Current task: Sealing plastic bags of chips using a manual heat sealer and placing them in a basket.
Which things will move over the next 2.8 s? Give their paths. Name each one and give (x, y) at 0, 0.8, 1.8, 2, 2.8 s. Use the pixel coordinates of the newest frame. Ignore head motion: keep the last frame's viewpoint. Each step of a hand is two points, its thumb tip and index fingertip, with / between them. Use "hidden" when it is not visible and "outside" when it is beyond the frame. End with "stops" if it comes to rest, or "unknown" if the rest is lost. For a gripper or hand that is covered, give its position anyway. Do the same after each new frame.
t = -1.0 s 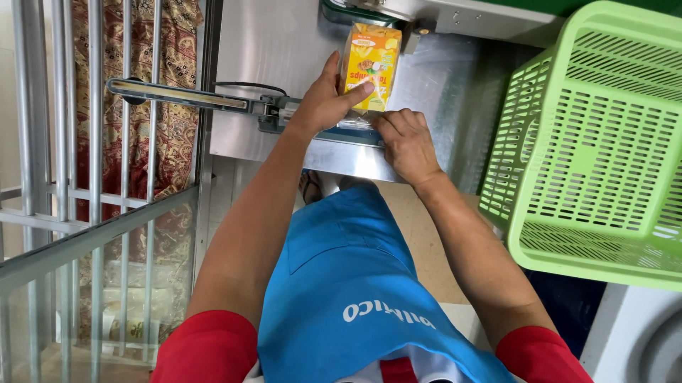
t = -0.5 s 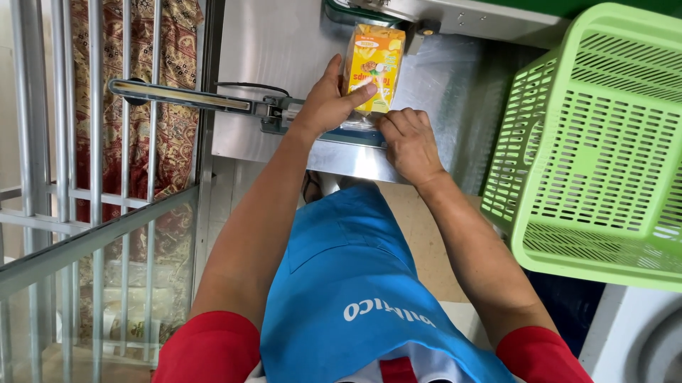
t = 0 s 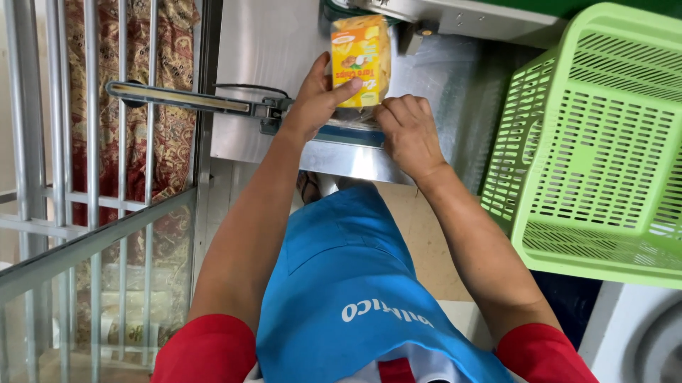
yellow bag of taro chips: (359, 64) (354, 41) (241, 95) (61, 141) outside
left hand: (362, 81)/(338, 51) (357, 66)/(308, 8) (237, 146)/(178, 66) (88, 207)/outside outside
right hand: (388, 116)/(378, 111) (370, 120)/(384, 87) (329, 178)/(331, 182) (313, 175)/(320, 181) (294, 196)/(298, 197)

